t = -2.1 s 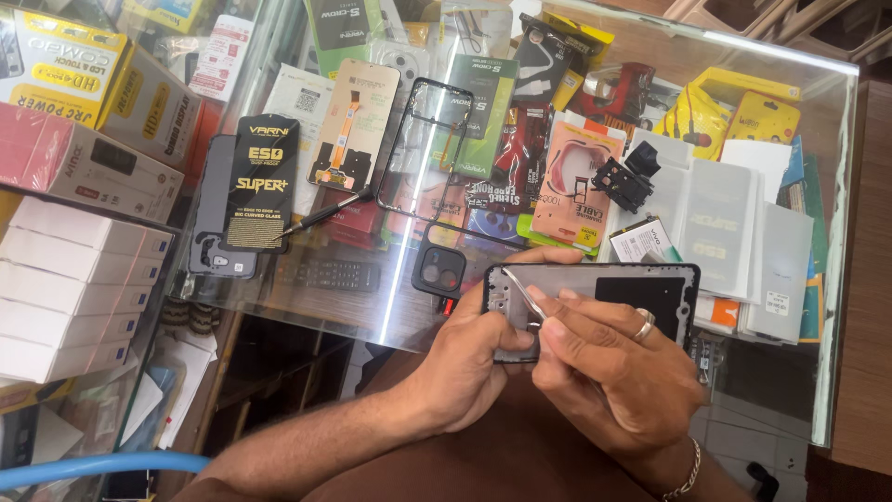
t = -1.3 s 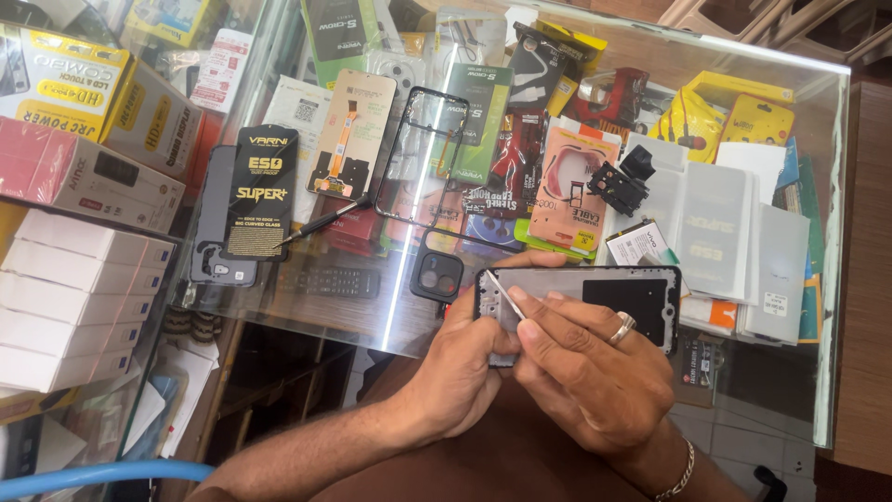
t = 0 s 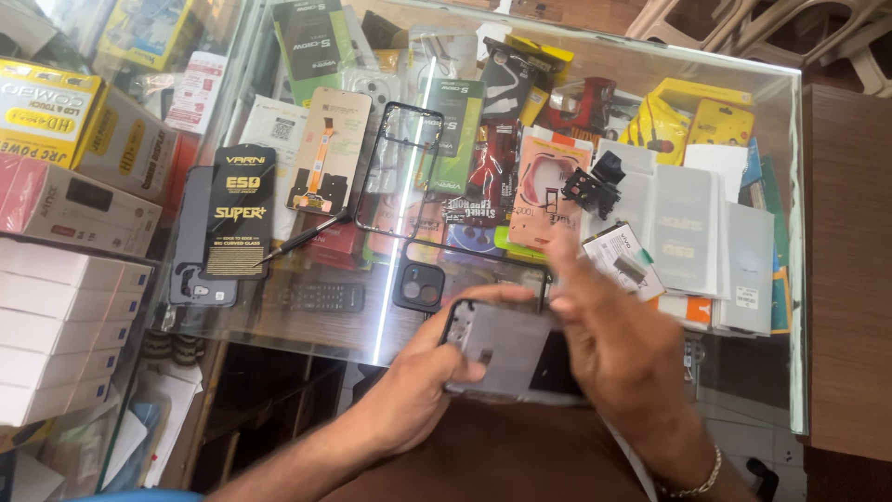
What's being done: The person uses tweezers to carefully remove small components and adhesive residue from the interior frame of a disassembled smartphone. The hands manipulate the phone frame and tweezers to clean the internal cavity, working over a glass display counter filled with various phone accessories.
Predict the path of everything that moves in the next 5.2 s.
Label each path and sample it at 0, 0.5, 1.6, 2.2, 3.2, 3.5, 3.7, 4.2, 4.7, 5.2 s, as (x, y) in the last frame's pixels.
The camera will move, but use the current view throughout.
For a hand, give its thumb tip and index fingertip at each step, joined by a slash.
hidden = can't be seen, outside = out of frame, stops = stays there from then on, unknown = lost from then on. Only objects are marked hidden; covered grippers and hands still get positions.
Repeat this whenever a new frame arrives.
gray and black smartphone inner frame: (527, 351) (504, 385) (527, 356) (494, 353) (488, 361) (490, 360) (490, 360) (493, 369) stops
curved metal tweezers: (525, 316) (532, 310) (588, 328) (608, 277) (573, 322) (572, 325) (575, 326) (578, 334) (585, 341) (586, 335)
left hand: (468, 373)/(522, 300) (462, 267)/(496, 256) (431, 278)/(508, 278) (474, 312)/(511, 262) (476, 325)/(498, 316) (478, 324)/(492, 319) (480, 326)/(495, 323) (481, 336)/(496, 326) (484, 334)/(495, 323) (487, 336)/(485, 320)
right hand: (550, 296)/(557, 243) (536, 354)/(506, 317) (553, 309)/(548, 286) (654, 337)/(614, 216) (532, 286)/(517, 255) (525, 288)/(514, 258) (526, 290)/(515, 259) (535, 300)/(522, 271) (542, 306)/(530, 280) (548, 293)/(538, 269)

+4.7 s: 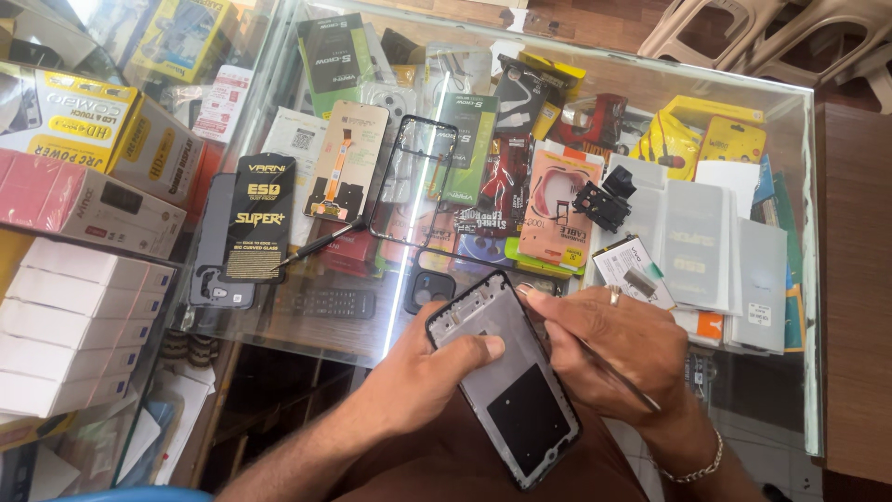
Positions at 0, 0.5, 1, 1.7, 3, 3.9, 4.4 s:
curved metal tweezers: (594, 353) (595, 347) (612, 367) (602, 363) (578, 280) (560, 307) (557, 294)
left hand: (493, 343)/(504, 332) (496, 345)/(495, 329) (503, 346)/(510, 328) (499, 344)/(524, 316) (495, 342)/(506, 320) (492, 354)/(506, 345) (493, 359)/(498, 351)
right hand: (552, 317)/(540, 291) (557, 304)/(549, 280) (567, 315)/(557, 294) (559, 317)/(559, 296) (519, 269)/(522, 251) (517, 310)/(536, 310) (506, 288)/(524, 280)

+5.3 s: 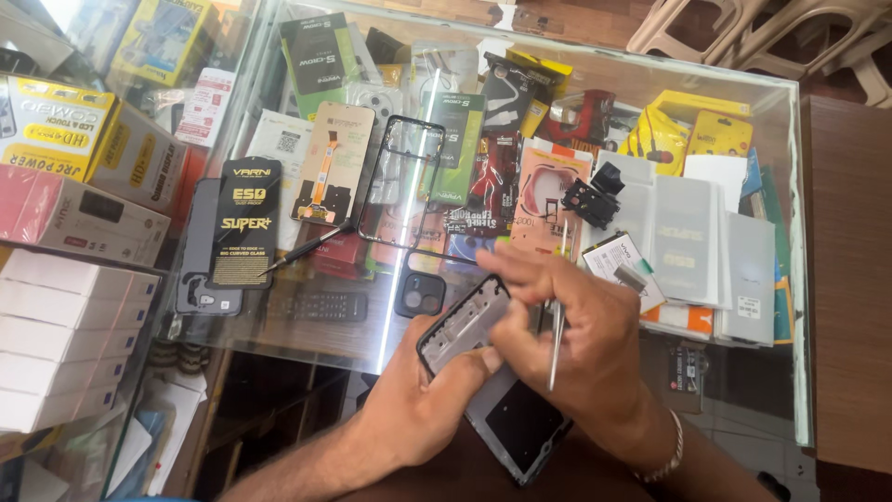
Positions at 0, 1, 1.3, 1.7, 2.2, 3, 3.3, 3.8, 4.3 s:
curved metal tweezers: (562, 307) (629, 299) (588, 314) (552, 316) (560, 314) (584, 300) (569, 302) (568, 300) (579, 304)
left hand: (487, 354)/(498, 336) (482, 350)/(511, 282) (486, 349)/(507, 287) (489, 346)/(501, 339) (490, 342)/(502, 333) (481, 330)/(495, 260) (484, 345)/(488, 246) (495, 363)/(506, 259) (509, 362)/(514, 253)
right hand: (510, 301)/(524, 299) (582, 274)/(556, 267) (519, 320)/(525, 286) (517, 307)/(520, 263) (518, 300)/(522, 259) (530, 291)/(524, 276) (517, 301)/(520, 290) (518, 295)/(529, 297) (530, 303)/(539, 302)

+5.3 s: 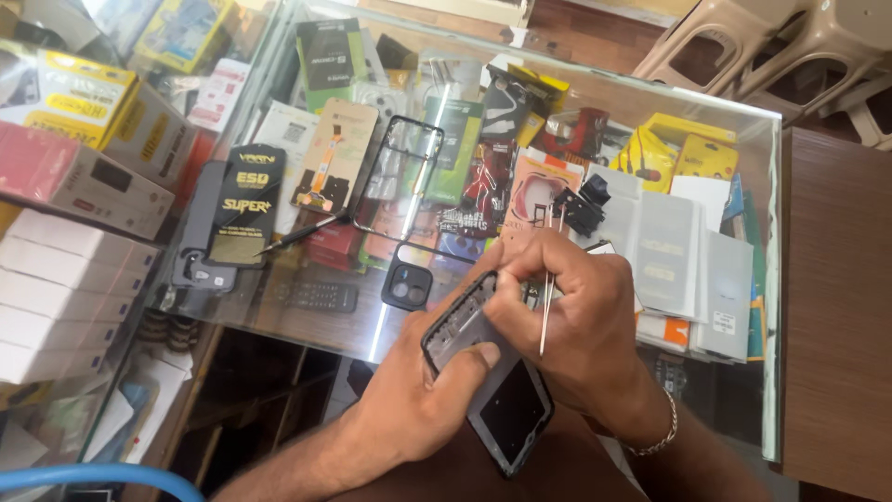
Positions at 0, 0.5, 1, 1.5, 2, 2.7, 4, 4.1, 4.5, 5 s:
gray and black smartphone inner frame: (486, 375) (489, 375) (491, 365) (493, 359) (490, 331) (472, 377) (471, 363) (473, 366) (479, 372) (482, 371)
curved metal tweezers: (549, 280) (556, 309) (672, 267) (642, 318) (636, 339) (547, 350) (589, 357) (589, 359) (598, 358) (611, 345)
left hand: (483, 355)/(500, 265) (488, 352)/(499, 250) (459, 323)/(485, 232) (455, 302)/(484, 227) (457, 316)/(495, 236) (449, 358)/(483, 338) (439, 377)/(514, 296) (441, 385)/(520, 297) (424, 370)/(528, 306) (427, 363)/(528, 300)
right hand: (504, 284)/(521, 285) (507, 306)/(521, 302) (643, 230)/(638, 265) (611, 298)/(575, 292) (581, 321)/(563, 324) (510, 329)/(508, 304) (549, 328)/(557, 314) (547, 332)/(556, 320) (558, 351)/(562, 338) (589, 351)/(592, 342)

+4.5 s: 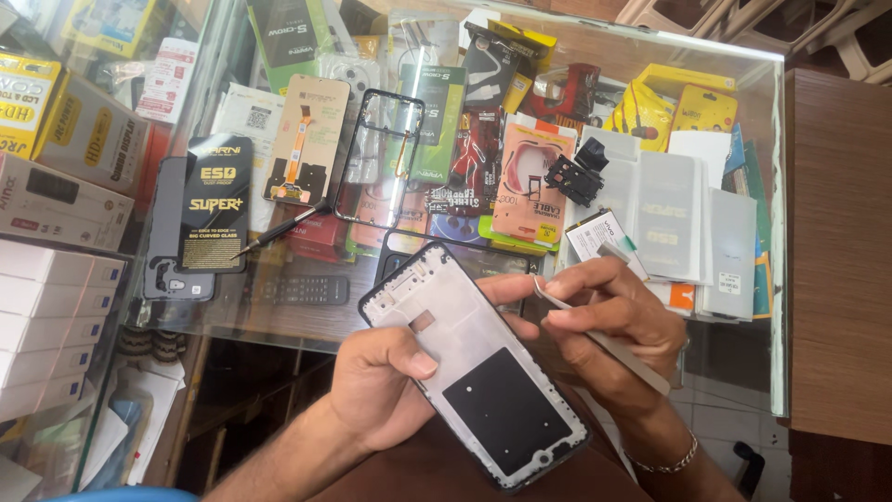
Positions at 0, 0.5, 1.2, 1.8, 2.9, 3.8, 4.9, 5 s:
curved metal tweezers: (602, 337) (615, 321) (634, 312) (676, 298) (561, 342) (560, 349) (560, 340) (559, 339)
left hand: (412, 371)/(523, 287) (415, 364)/(522, 280) (447, 391)/(528, 276) (449, 368)/(514, 270) (462, 354)/(494, 281) (462, 359)/(490, 324) stops
right hand: (558, 332)/(561, 318) (591, 328)/(595, 320) (592, 287)/(581, 273) (642, 260)/(641, 250) (508, 305)/(516, 283) (511, 307)/(515, 290) (511, 304)/(514, 282) (510, 307)/(513, 282)

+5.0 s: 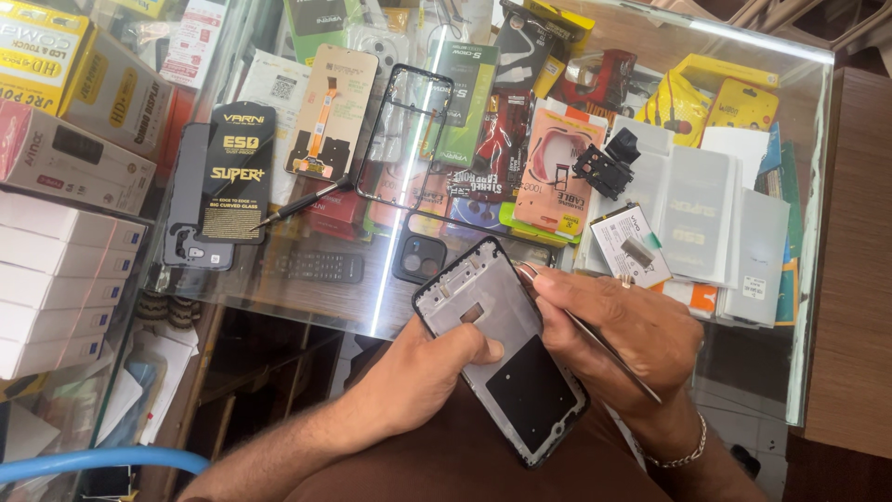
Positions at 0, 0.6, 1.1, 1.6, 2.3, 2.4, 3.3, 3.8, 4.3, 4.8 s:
curved metal tweezers: (594, 335) (604, 355) (600, 353) (614, 371) (600, 349) (609, 368) (615, 363) (624, 394) (619, 390) (630, 399)
left hand: (486, 344)/(513, 311) (483, 351)/(522, 264) (485, 359)/(524, 266) (487, 359)/(534, 260) stops
right hand: (543, 299)/(550, 273) (552, 306)/(556, 293) (560, 314)/(565, 299) (560, 325)/(566, 306) (563, 313)/(569, 297) (564, 324)/(565, 304) (572, 326)/(578, 307) (580, 348)/(582, 331) (576, 350)/(586, 335) (586, 352)/(595, 344)

